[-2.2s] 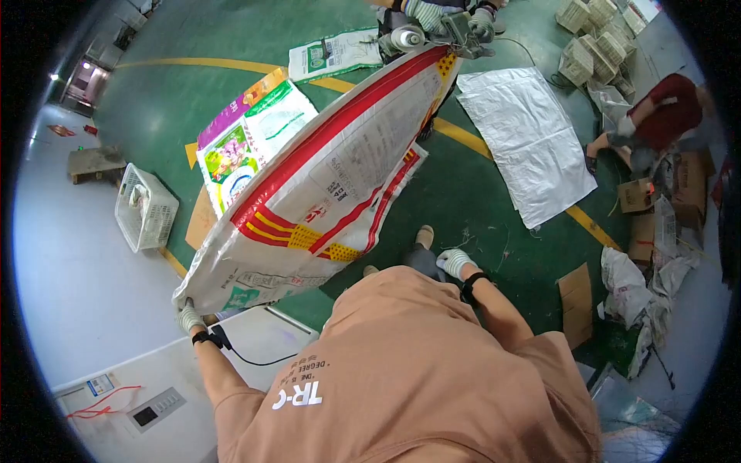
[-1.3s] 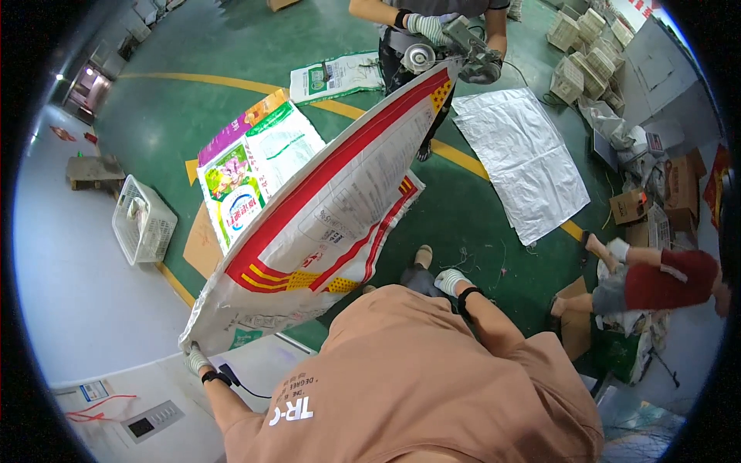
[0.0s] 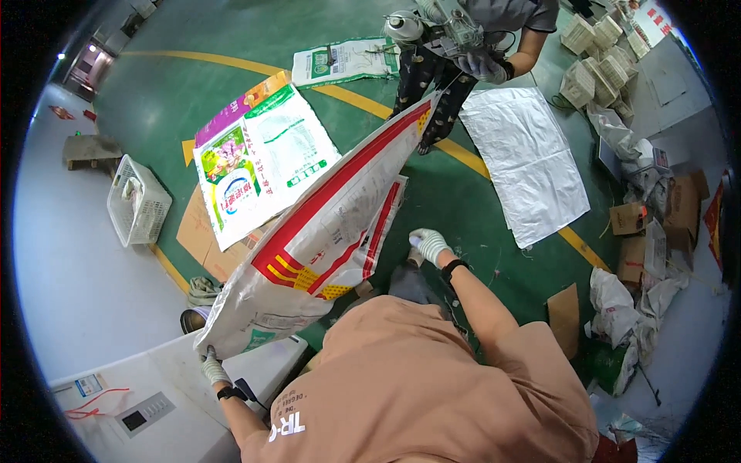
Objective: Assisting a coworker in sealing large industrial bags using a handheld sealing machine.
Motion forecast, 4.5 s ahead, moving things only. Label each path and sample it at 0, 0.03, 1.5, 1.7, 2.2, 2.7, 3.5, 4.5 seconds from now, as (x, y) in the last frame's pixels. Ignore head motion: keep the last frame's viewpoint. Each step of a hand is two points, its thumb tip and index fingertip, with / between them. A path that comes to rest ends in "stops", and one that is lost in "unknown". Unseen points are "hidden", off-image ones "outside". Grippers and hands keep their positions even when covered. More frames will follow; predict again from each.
large white woven sack with red and yellow stripes: (326, 226) (326, 225) (361, 234) (355, 233) (354, 229) (352, 202) (306, 170) (304, 178)
left hand: (209, 344)/(203, 342) (209, 345)/(204, 343) (310, 425)/(313, 421) (289, 418)/(290, 412) (256, 402)/(252, 387) (351, 253)/(343, 205) (294, 192)/(308, 176) (260, 211)/(261, 198)
right hand: (410, 238)/(411, 234) (407, 231)/(408, 229) (398, 183)/(395, 181) (397, 188)/(393, 180) (398, 200)/(398, 188) (385, 196)/(385, 194) (353, 159)/(362, 153) (379, 169)/(383, 169)

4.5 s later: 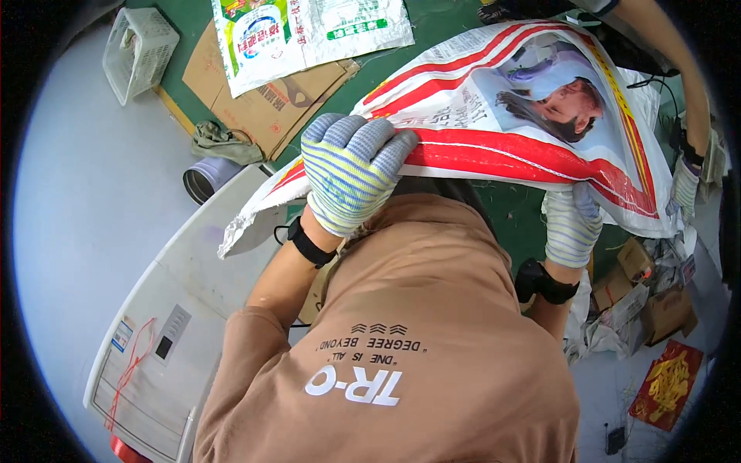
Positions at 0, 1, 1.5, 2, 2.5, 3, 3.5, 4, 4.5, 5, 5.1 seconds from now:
large white woven sack with red and yellow stripes: (486, 116) (457, 125) (466, 111) (495, 104) (470, 130) (485, 129) (490, 151) (525, 162) (543, 174) (548, 114) (547, 123)
left hand: (396, 157)/(410, 141) (324, 184)/(331, 172) (303, 168)/(302, 156) (322, 146)/(338, 131) (309, 124)/(308, 118) (275, 167)/(288, 165) (270, 119)/(288, 82) (543, 308)/(554, 312) (521, 294)/(529, 293) (462, 233)/(482, 238) (436, 155)/(456, 148)
right hand: (580, 177)/(577, 166) (606, 190)/(599, 172) (608, 192)/(605, 176) (607, 209)/(600, 195) (597, 241)/(594, 223) (586, 195)/(595, 185) (613, 212)/(613, 185) (453, 290)/(463, 271) (480, 227)/(498, 210) (512, 229)/(521, 231) (512, 245)/(523, 246)

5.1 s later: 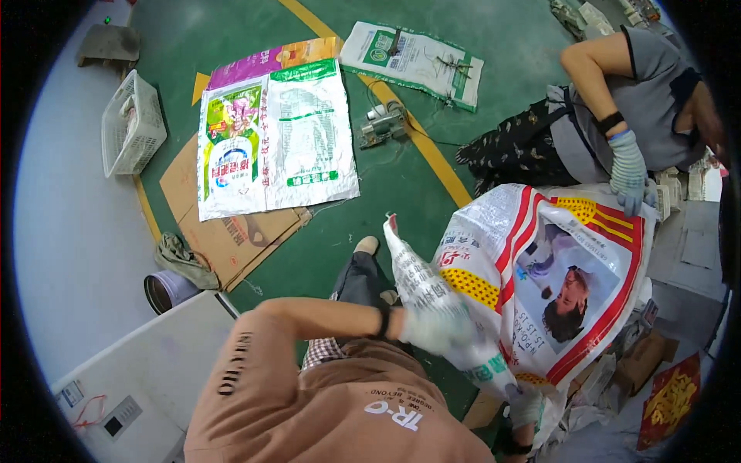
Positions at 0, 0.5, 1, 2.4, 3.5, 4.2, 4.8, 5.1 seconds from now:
large white woven sack with red and yellow stripes: (527, 289) (523, 290) (512, 298) (543, 329) (531, 304) (553, 304) (563, 296) (564, 292)
left hand: (455, 339)/(471, 333) (398, 278)/(381, 275) (418, 330)/(415, 336) (512, 296)/(529, 280) (486, 274)/(508, 272) (505, 268)/(526, 263) (509, 252)/(526, 249) (504, 245)/(522, 242)
right hand: (507, 387)/(514, 385) (521, 410)/(525, 402) (534, 407)/(547, 398) (596, 360)/(601, 355) (619, 309)/(626, 316) (542, 318)/(559, 297) (551, 310)/(566, 294) (507, 313)/(512, 295)

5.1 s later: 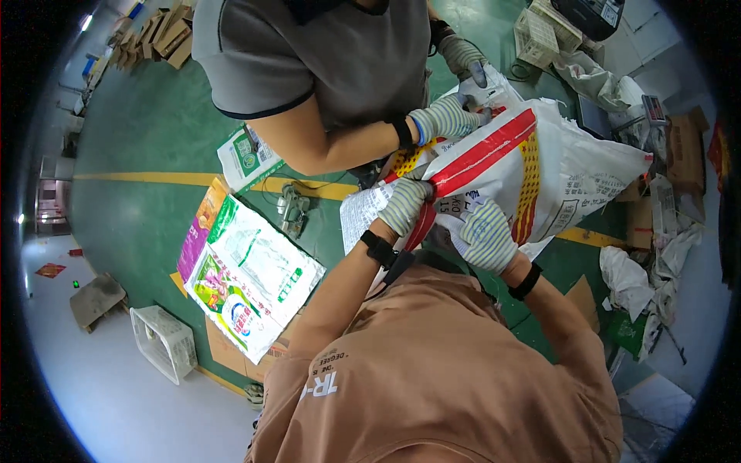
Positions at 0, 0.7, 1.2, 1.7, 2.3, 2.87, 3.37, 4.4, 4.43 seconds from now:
large white woven sack with red and yellow stripes: (492, 168) (465, 193) (476, 182) (474, 179) (468, 178) (461, 181) (455, 185) (453, 210) (453, 210)
left hand: (428, 192)/(439, 177) (414, 239)/(429, 231) (397, 208)/(412, 187) (403, 205)/(417, 189) (403, 211)/(413, 209) (364, 245)/(366, 237) (338, 239)/(343, 222) (306, 265)/(305, 258) (306, 267)/(305, 261)
right hand: (460, 227)/(447, 215) (552, 210)/(562, 181) (504, 210)/(496, 184) (472, 221)/(469, 190) (448, 209)/(449, 179) (427, 188)/(432, 181) (439, 172)/(448, 166) (454, 277)/(458, 271) (453, 281)/(457, 275)

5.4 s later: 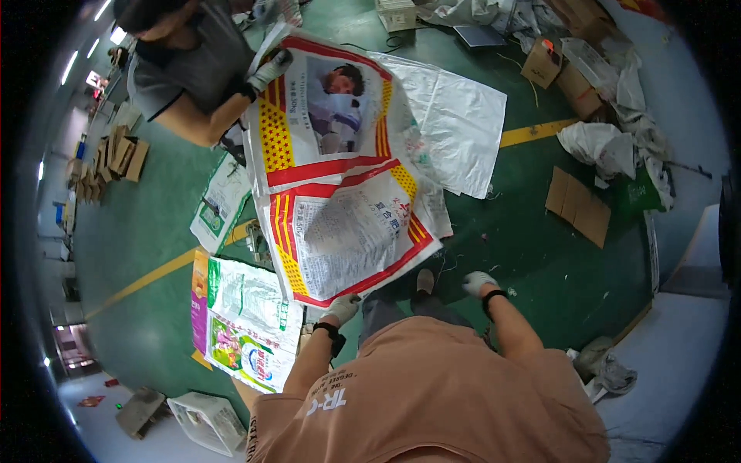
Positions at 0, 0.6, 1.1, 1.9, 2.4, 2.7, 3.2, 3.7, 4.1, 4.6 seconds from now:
large white woven sack with red and yellow stripes: (338, 174) (338, 174) (338, 174) (320, 213) (333, 199) stops
left hand: (357, 306)/(358, 298) (371, 289)/(372, 283) (316, 312)/(316, 306) (274, 351)/(278, 350) (265, 348)/(268, 347) (255, 310)/(259, 309) (246, 302)/(247, 301) (237, 324)/(237, 322) stops
right hand: (465, 287)/(468, 284) (513, 301)/(514, 299) (474, 251)/(476, 251) (254, 260)/(257, 260) (270, 230)/(276, 228) (266, 201)/(270, 198) (262, 246)/(264, 243) (279, 260)/(280, 260) stops

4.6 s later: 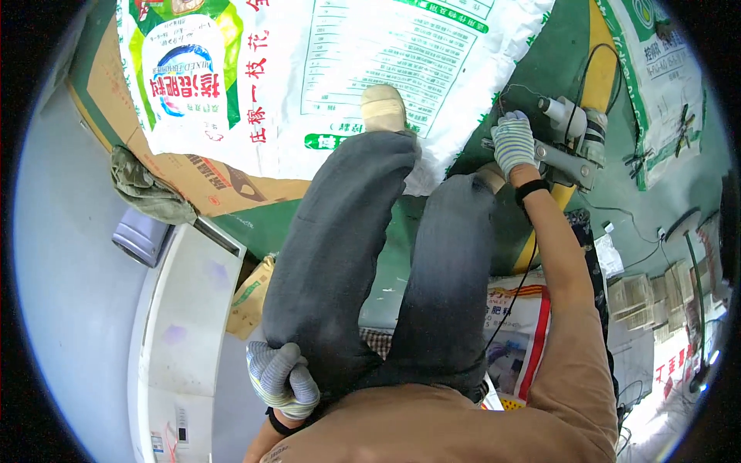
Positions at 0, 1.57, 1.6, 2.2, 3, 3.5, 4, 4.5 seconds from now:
left hand: (299, 362)/(297, 349) (289, 322)/(290, 298) (283, 315)/(284, 290) (409, 390)/(415, 381) (426, 381)/(428, 371) (425, 372)/(426, 364) (462, 360)/(463, 353) (468, 320)/(465, 313)
right hand: (497, 132)/(500, 128) (416, 383)/(416, 373) (413, 385)/(413, 375) (371, 390)/(376, 382) (386, 358)/(385, 353) (432, 369)/(434, 365) (423, 372)/(425, 368) (376, 386)/(372, 384)

